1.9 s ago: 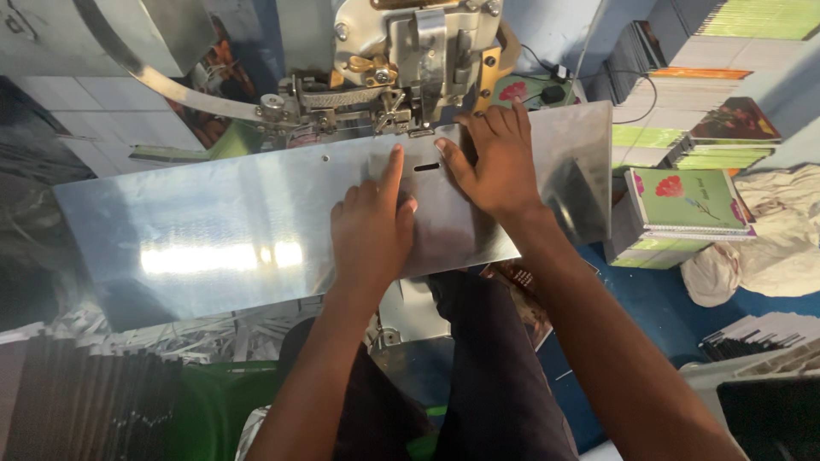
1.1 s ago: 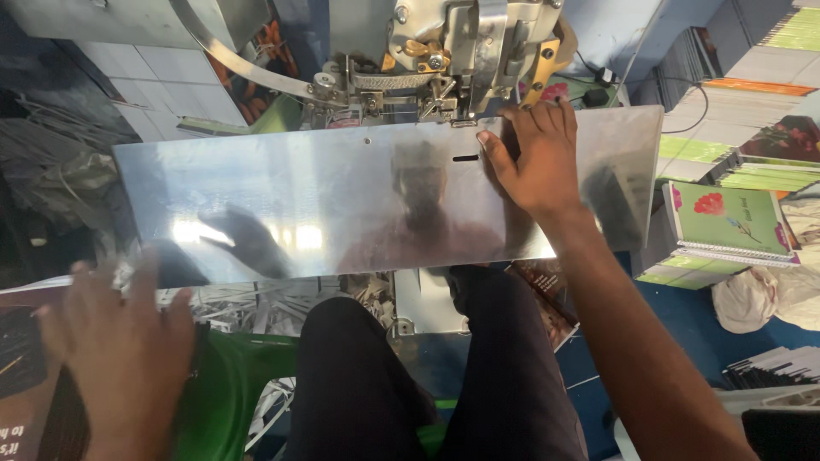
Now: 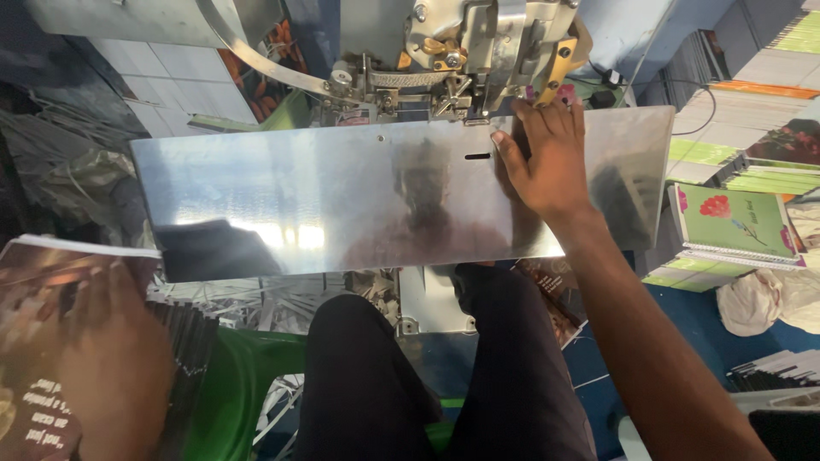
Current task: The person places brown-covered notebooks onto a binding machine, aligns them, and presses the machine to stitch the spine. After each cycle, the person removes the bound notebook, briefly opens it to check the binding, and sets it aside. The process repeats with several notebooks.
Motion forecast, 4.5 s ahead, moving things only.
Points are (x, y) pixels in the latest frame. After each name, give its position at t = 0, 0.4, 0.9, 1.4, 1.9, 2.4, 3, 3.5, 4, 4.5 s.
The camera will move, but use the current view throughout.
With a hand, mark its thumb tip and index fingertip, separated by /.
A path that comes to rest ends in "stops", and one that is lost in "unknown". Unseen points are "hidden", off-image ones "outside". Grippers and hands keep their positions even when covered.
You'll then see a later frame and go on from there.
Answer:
brown notex notebook: (51, 352) (105, 346) (183, 332) (226, 293) (303, 246) (299, 219) (277, 198) (255, 222) (206, 220) (154, 223)
left hand: (128, 305)/(114, 276) (199, 286)/(193, 246) (282, 304)/(283, 258) (324, 313)/(326, 270) (277, 234)/(238, 208) (163, 184)/(158, 171) (178, 235)/(179, 230) (178, 289)/(176, 270) (148, 299)/(143, 272) (100, 306)/(100, 281)
right hand: (499, 138)/(516, 103) (469, 185)/(473, 154) (315, 220)/(300, 230) (312, 243)/(303, 236) (371, 232)/(357, 206) (404, 203)/(393, 173) (397, 185)/(387, 158) (367, 191)/(358, 157) (349, 171)/(341, 131) (345, 240)/(328, 210)

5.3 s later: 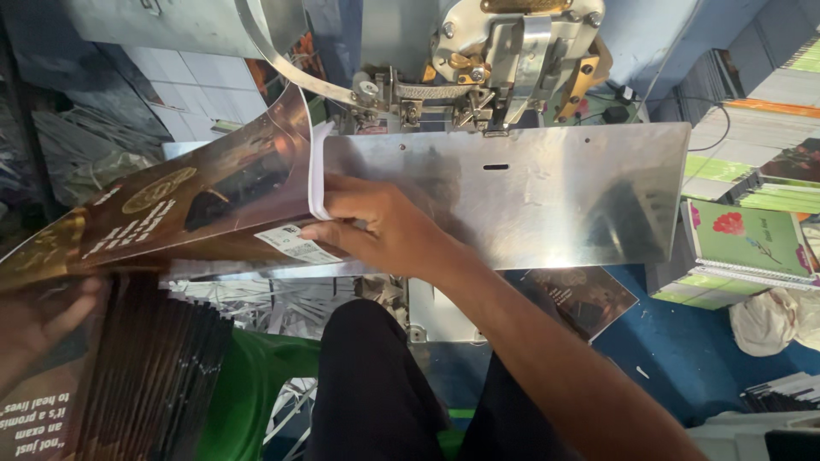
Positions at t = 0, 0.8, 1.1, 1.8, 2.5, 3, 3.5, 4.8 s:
brown notex notebook: (179, 211) (180, 199) (150, 185) (181, 179) (268, 204) (315, 204) (364, 204) (418, 199)
left hand: (60, 261)/(95, 248) (31, 226)/(49, 226) (43, 206)/(53, 199) (56, 139)/(71, 132) (185, 142)/(184, 146) (239, 149)/(227, 166) (284, 154)/(266, 172) (349, 150)/(313, 161)
right hand: (311, 238)/(299, 219) (261, 185)/(280, 181) (247, 196)/(264, 188) (277, 177)/(280, 167) (347, 156)/(369, 183) (394, 150)/(420, 175) (445, 156)/(466, 177) (497, 158)/(514, 113)

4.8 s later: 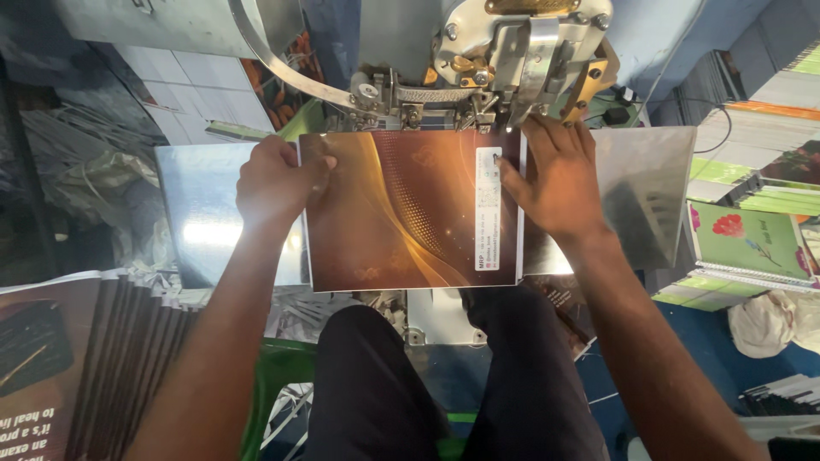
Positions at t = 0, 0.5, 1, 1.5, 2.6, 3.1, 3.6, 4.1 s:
brown notex notebook: (414, 210) (424, 209) (429, 206) (429, 205) (456, 207) (483, 206) (497, 204) (496, 203)
left hand: (338, 155)/(298, 167) (342, 142)/(305, 150) (342, 169)/(320, 130) (342, 182)/(317, 137) (367, 181)/(355, 143) (396, 181)/(384, 147) (409, 178)/(401, 144) (409, 177)/(398, 142)
right hand: (501, 166)/(521, 116) (515, 169)/(524, 124) (521, 165)/(531, 119) (523, 164)/(534, 119) (524, 152)/(550, 111) (530, 162)/(537, 115) (545, 160)/(550, 111) (547, 162)/(548, 114)

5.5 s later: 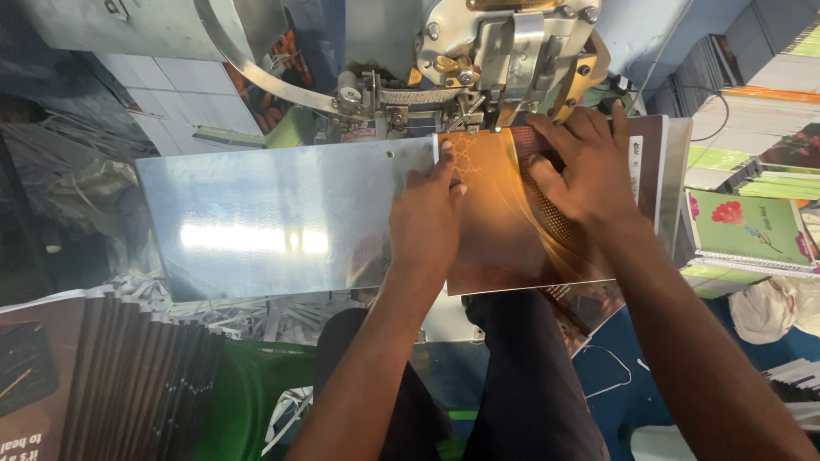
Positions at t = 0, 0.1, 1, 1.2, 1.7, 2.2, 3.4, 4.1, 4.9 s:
brown notex notebook: (551, 207) (553, 206) (562, 209) (558, 208) (546, 222) (541, 218) (640, 129) (436, 231) (439, 316)
left hand: (464, 192)/(450, 144) (464, 191)/(451, 144) (468, 192)/(454, 142) (461, 191)/(445, 141) (442, 213)/(425, 152) (403, 227)/(357, 154) (223, 212)/(162, 133) (74, 192)/outside outside
right hand: (536, 167)/(536, 117) (537, 167)/(536, 116) (550, 163)/(548, 117) (544, 164)/(541, 109) (573, 194)/(542, 111) (576, 176)/(540, 69) (731, 140)/(776, 120) (417, 291)/(421, 226) (166, 118)/(179, 30)

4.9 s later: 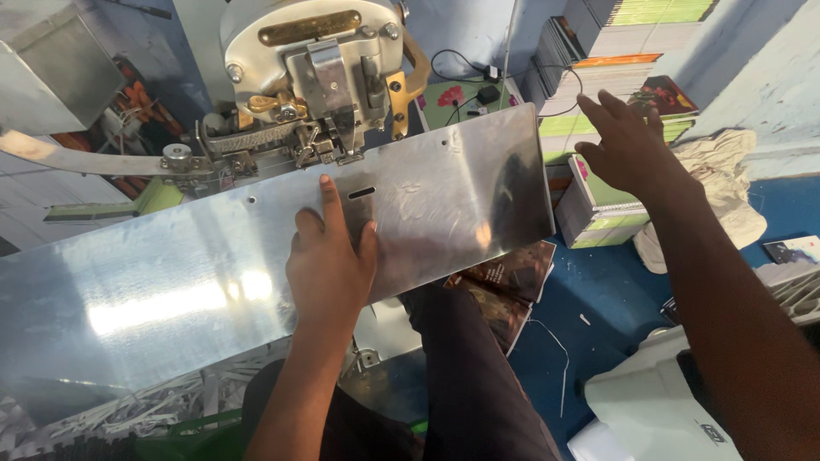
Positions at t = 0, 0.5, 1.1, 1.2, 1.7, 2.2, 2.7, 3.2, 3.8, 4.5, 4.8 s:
left hand: (374, 230)/(324, 179) (277, 270)/(218, 224) (121, 395)/(44, 350) (100, 409)/(29, 361) outside/(162, 399) outside outside unknown
right hand: (566, 142)/(573, 83) (395, 180)/(412, 137) (101, 355)/(119, 288) (44, 374)/(72, 299) (151, 362)/(197, 291) outside outside outside outside outside unknown

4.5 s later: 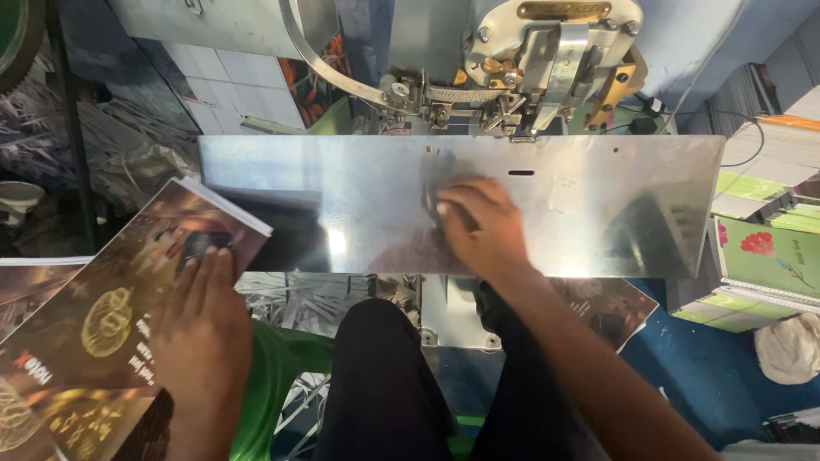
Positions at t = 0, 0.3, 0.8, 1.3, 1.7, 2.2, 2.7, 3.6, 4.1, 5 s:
brown notex notebook: (122, 320) (129, 354) (99, 368) (203, 255) (307, 201) (344, 181) (345, 150) (307, 104) (373, 111) outside
left hand: (224, 283)/(222, 254) (251, 303)/(248, 271) (256, 336)/(253, 299) (178, 209)/(115, 178) (229, 198)/(207, 171) (250, 190)/(231, 182) (194, 178)/(201, 183) (241, 253)/(256, 250) (280, 254)/(274, 235) (89, 97)/(142, 120)
right hand: (448, 209)/(442, 192) (346, 208)/(335, 212) (269, 254)/(265, 242) (328, 211)/(321, 191) (397, 178)/(387, 162) (424, 172)/(412, 158) (440, 147)/(427, 131) (445, 155)/(430, 137) (477, 155)/(464, 130) (421, 133)/(411, 132)

